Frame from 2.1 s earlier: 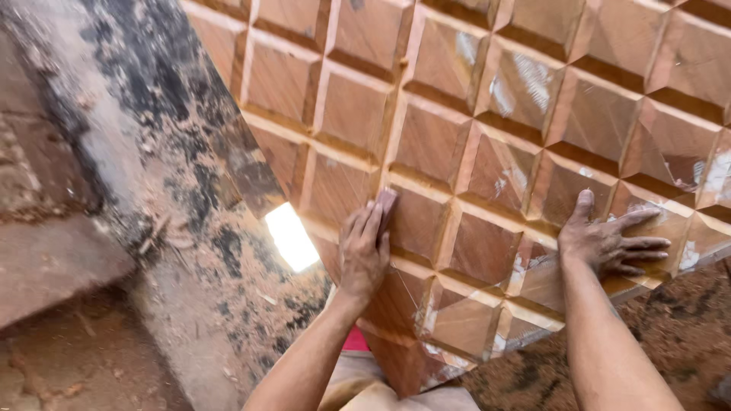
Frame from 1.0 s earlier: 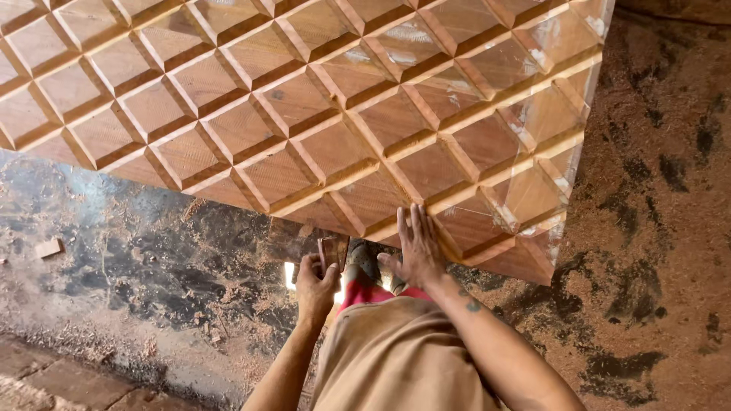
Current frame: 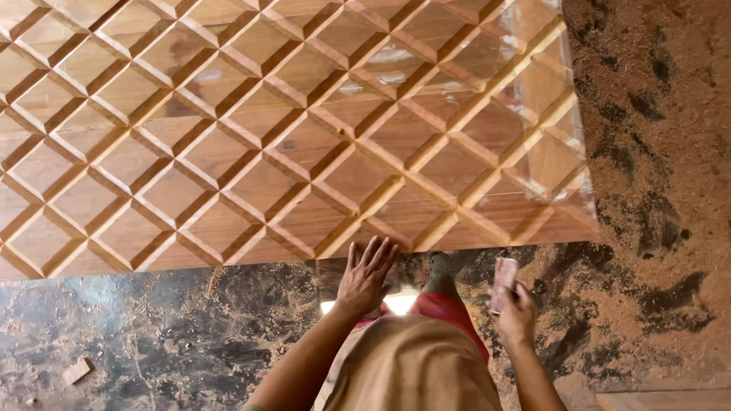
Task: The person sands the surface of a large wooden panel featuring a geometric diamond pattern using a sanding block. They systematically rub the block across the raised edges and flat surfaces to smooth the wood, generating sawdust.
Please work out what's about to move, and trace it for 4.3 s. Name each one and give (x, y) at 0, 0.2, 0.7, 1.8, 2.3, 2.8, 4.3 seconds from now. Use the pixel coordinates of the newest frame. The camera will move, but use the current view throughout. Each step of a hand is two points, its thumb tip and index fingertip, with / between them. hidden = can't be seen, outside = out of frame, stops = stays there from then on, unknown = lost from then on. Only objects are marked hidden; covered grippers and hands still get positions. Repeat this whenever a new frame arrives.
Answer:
small sandpaper sanding block: (504, 282) (485, 306) (504, 277) (548, 200) (559, 199) (551, 201) (608, 157)
left hand: (393, 287)/(395, 246) (376, 258)/(379, 221) (387, 240)/(385, 199) (394, 62)/(367, 47) (394, 68)/(371, 52) unknown
right hand: (500, 288)/(499, 280) (486, 311)/(492, 302) (506, 280)/(497, 286) (556, 195)/(557, 206) (564, 196)/(565, 205) (552, 200)/(554, 210) (607, 155)/(611, 165)

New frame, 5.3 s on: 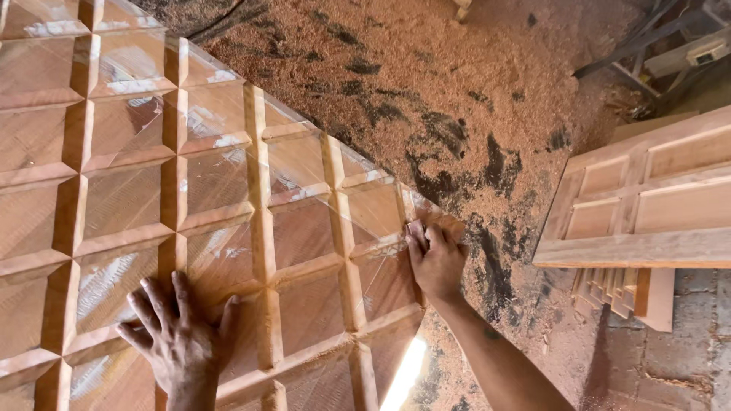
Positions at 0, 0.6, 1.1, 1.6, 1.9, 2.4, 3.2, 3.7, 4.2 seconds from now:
small sandpaper sanding block: (415, 234) (414, 186) (406, 171) (417, 195) (421, 220) (421, 201) (419, 204) (417, 219) (431, 276)
left hand: (234, 302)/(173, 276) (239, 297)/(176, 269) (237, 300)/(173, 276) (239, 297)/(174, 274) (242, 298)/(177, 275) (247, 295)/(183, 273) stops
right hand: (409, 226)/(421, 223) (414, 185)/(423, 195) (411, 172)/(418, 173) (417, 193)/(428, 202) (420, 220)/(428, 224) (418, 210)/(430, 217) (417, 209)/(426, 213) (420, 218)/(429, 227) (424, 242)/(433, 252)

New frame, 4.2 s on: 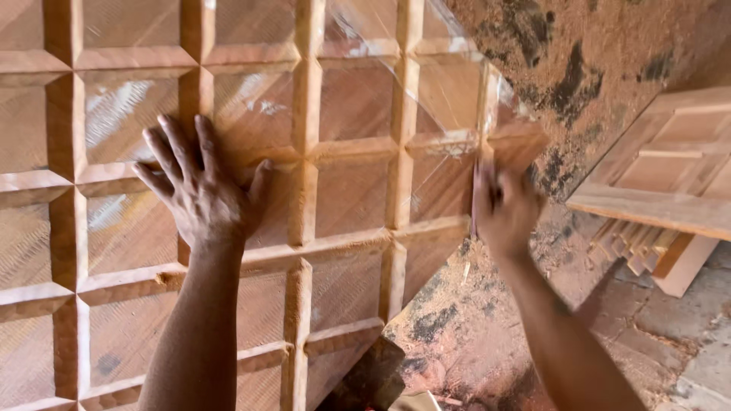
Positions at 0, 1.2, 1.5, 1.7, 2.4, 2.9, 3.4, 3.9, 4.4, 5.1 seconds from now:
small sandpaper sanding block: (479, 194) (489, 87) (495, 84) (490, 112) (497, 48) (504, 49) (495, 63) (502, 50) (498, 46) (470, 209)
left hand: (268, 153)/(192, 108) (267, 159)/(191, 113) (266, 159)/(190, 113) (263, 158)/(186, 110) (262, 165)/(181, 117) (261, 167)/(181, 118) (259, 163)/(182, 115) stops
right hand: (485, 154)/(489, 169) (497, 82)/(498, 95) (498, 74)/(502, 97) (492, 96)/(494, 108) (500, 52)/(499, 60) (504, 52)/(502, 59) (498, 65)/(500, 83) (505, 49)/(505, 70) (496, 48)/(499, 63) (480, 169)/(483, 179)

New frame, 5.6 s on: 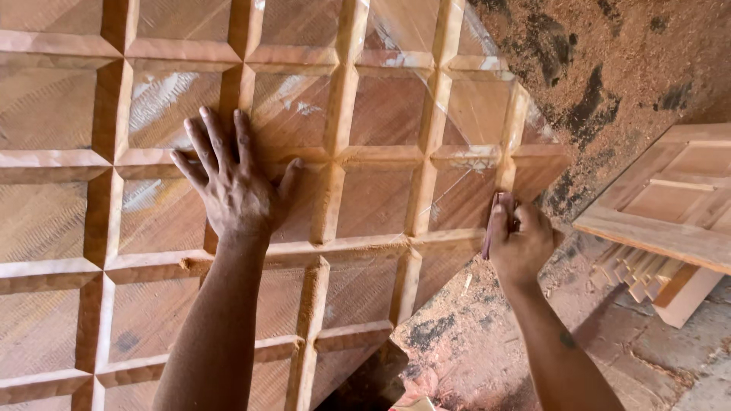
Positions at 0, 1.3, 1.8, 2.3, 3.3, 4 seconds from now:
left hand: (300, 161)/(234, 114) (306, 149)/(243, 94) (306, 146)/(240, 96) (305, 149)/(237, 99) (307, 141)/(243, 89) (307, 153)/(244, 103)
right hand: (507, 185)/(508, 201) (464, 193)/(504, 156) (450, 163)/(507, 107) (450, 135)/(502, 63) (436, 242)/(493, 174) (444, 228)/(493, 163)

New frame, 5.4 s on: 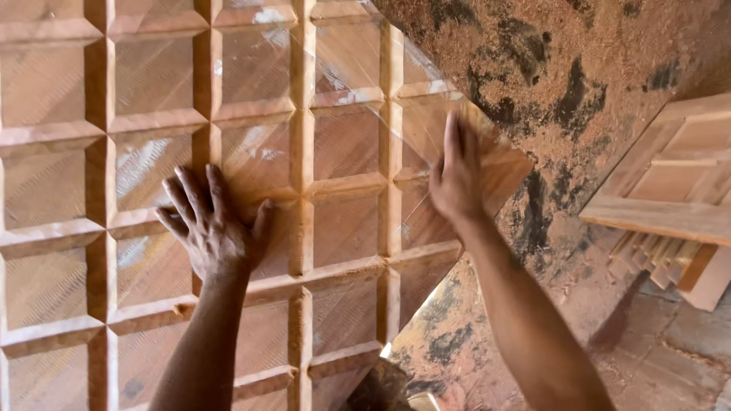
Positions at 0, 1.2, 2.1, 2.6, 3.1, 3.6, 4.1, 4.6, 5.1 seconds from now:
small sandpaper sanding block: hidden (450, 91) (446, 199) (448, 170) (446, 205) (449, 200) hidden hidden hidden
right hand: (438, 148)/(455, 109) (447, 121)/(458, 85) (444, 210)/(452, 179) (449, 189)/(455, 158) (448, 210)/(452, 181) (451, 216)/(457, 190) (429, 204)/(473, 168) (425, 208)/(473, 161) (426, 148)/(476, 104)

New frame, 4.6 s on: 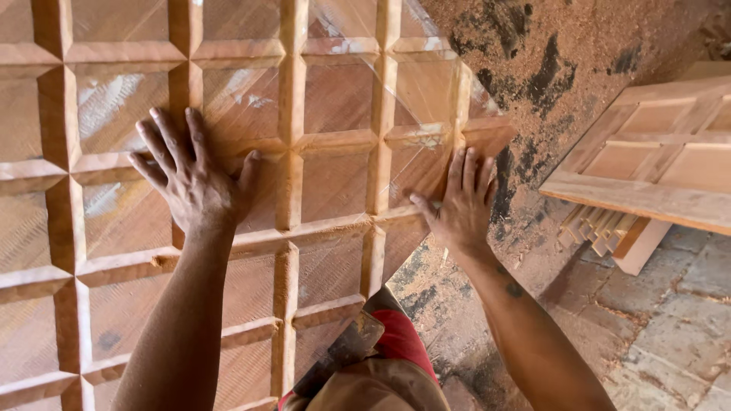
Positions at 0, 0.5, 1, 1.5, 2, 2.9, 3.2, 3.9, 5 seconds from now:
small sandpaper sanding block: hidden hidden hidden hidden hidden hidden hidden (455, 179) (464, 75)
left hand: (256, 151)/(182, 110) (257, 154)/(185, 114) (256, 150)/(185, 107) (253, 149)/(180, 105) (255, 151)/(180, 107) (253, 148)/(178, 106) (255, 147)/(180, 103) (252, 137)/(178, 93) (257, 138)/(185, 94)
right hand: (417, 185)/(465, 142) (421, 125)/(472, 85) (419, 93)/(479, 52) (416, 112)/(477, 66) (420, 70)/(482, 36) (414, 126)/(471, 80) (415, 114)/(471, 69) (454, 184)/(465, 168) (460, 76)/(462, 78)

